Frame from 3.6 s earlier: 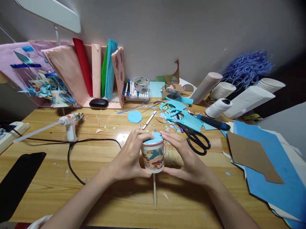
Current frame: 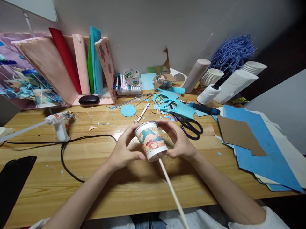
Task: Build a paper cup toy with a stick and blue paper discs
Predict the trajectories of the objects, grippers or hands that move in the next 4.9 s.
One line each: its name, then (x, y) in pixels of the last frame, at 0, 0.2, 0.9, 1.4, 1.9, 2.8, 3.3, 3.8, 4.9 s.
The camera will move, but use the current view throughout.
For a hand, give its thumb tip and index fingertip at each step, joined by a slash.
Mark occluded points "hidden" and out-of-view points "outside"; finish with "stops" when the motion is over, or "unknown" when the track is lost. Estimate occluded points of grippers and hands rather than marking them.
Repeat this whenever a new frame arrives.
printed paper cup toy with stick and blue disc: (152, 141) (154, 143) (152, 146) (150, 146) (146, 144) (150, 147) (150, 149) (152, 151) (159, 138)
left hand: (147, 157)/(143, 127) (141, 137)/(144, 130) (137, 136)/(143, 133) (138, 137)/(141, 134) (133, 133)/(136, 129) (142, 135)/(142, 135) (140, 136)/(143, 136) (143, 138)/(145, 138) (145, 138)/(148, 136)
right hand: (160, 155)/(156, 124) (165, 156)/(157, 123) (162, 160)/(155, 125) (160, 159)/(154, 126) (156, 163)/(151, 124) (159, 163)/(149, 123) (157, 136)/(154, 133) (157, 137)/(155, 136) (157, 136)/(157, 131)

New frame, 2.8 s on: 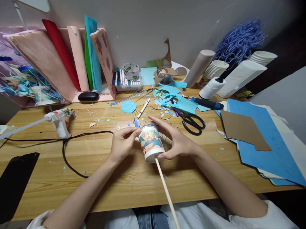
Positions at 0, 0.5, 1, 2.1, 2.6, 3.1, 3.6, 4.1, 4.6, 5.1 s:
printed paper cup toy with stick and blue disc: (151, 142) (151, 145) (153, 147) (160, 133) (158, 133) (157, 137) (150, 130) (149, 130) (149, 135) (146, 132)
left hand: (142, 131)/(143, 131) (141, 133)/(143, 132) (143, 134)/(145, 134) (146, 134)/(148, 132) (144, 133)/(146, 130) (144, 135)/(147, 129) (142, 129)/(143, 127) (143, 129)/(143, 130) (144, 131)/(149, 126) (136, 124)/(147, 125)
right hand: (160, 158)/(150, 118) (157, 132)/(155, 129) (158, 133)/(156, 132) (158, 132)/(157, 127) (157, 131)/(156, 127) (159, 126)/(157, 125) (159, 122)/(156, 123) (156, 129)/(149, 123) (157, 131)/(146, 130) (151, 148)/(145, 127)

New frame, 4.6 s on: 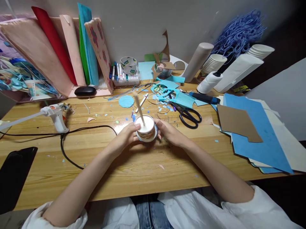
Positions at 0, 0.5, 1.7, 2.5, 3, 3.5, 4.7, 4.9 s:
printed paper cup toy with stick and blue disc: (146, 128) (143, 125) (142, 123) (148, 131) (149, 132) (148, 131) (138, 122) (148, 128)
left hand: (141, 124)/(147, 120) (133, 117)/(145, 119) (137, 123)/(139, 114) (145, 135)/(148, 120) (145, 136)/(147, 120) (145, 133)/(147, 119) (129, 114)/(136, 114) (140, 121)/(143, 120)
right hand: (154, 124)/(144, 124) (148, 140)/(143, 121) (155, 120)/(150, 111) (157, 118)/(156, 118) (157, 118)/(157, 118) (157, 117)/(156, 117) (168, 110)/(168, 98) (145, 141)/(145, 111)

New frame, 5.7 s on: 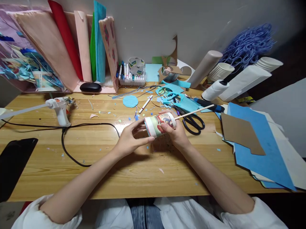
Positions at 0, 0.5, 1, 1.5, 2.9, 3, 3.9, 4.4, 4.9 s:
printed paper cup toy with stick and blue disc: (160, 125) (159, 128) (160, 127) (153, 123) (148, 132) (148, 132) (149, 130) (149, 127) (148, 130)
left hand: (153, 140)/(148, 119) (152, 140)/(150, 124) (151, 139)/(150, 121) (153, 137)/(149, 120) (154, 149)/(145, 121) (153, 149)/(145, 121) (150, 142)/(145, 120) (152, 137)/(144, 116) (149, 144)/(145, 113)
right hand: (160, 124)/(161, 115) (159, 129)/(161, 119) (160, 131)/(163, 117) (154, 135)/(152, 126) (152, 150)/(154, 122) (152, 150)/(154, 122) (152, 146)/(153, 118) (151, 139)/(154, 117) (153, 145)/(152, 115)

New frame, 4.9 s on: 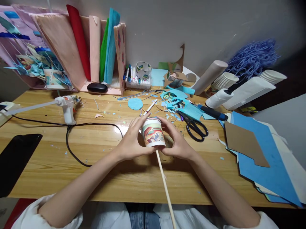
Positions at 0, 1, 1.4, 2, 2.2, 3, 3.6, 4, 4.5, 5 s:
printed paper cup toy with stick and blue disc: (153, 134) (136, 114) (135, 114) (136, 115) (138, 116) (140, 118) (132, 112) (143, 115) (139, 117) (146, 134)
left hand: (154, 147)/(152, 116) (144, 130)/(127, 103) (140, 126)/(126, 103) (140, 127)/(126, 105) (141, 128)/(127, 105) (145, 130)/(129, 107) (133, 114)/(127, 109) (135, 114)/(143, 115) (128, 109)/(141, 115) (137, 114)/(146, 123)
right hand: (158, 149)/(158, 118) (156, 144)/(151, 144) (153, 137)/(150, 142) (153, 137)/(150, 142) (153, 138)/(151, 144) (153, 138)/(150, 144) (166, 126)/(153, 125) (143, 136)/(142, 134) (156, 128)/(153, 135) (151, 151)/(150, 125)

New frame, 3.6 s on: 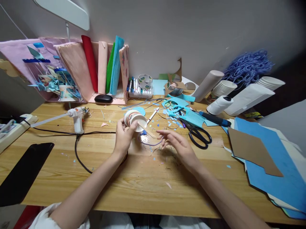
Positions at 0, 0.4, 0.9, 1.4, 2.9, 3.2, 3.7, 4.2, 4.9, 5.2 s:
printed paper cup toy with stick and blue disc: (135, 121) (146, 124) (142, 125) (149, 141) (148, 144) (147, 142) (146, 142) (145, 142) (145, 137) (144, 135)
left hand: (136, 123)/(131, 118) (139, 123)/(146, 123) (132, 119)/(144, 124) (140, 123)/(149, 131) (151, 144)/(155, 134) (151, 143)/(153, 133) (149, 142)/(153, 133) (148, 139)/(153, 130) (147, 134)/(151, 129) (148, 131)/(150, 128)
right hand: (167, 134)/(156, 133) (146, 144)/(146, 142) (158, 136)/(156, 142) (154, 159)/(153, 133) (151, 157)/(150, 162) (149, 156)/(149, 159) (148, 158)/(148, 161) (148, 157)/(146, 162) (148, 151)/(147, 154) (148, 148)/(147, 152)

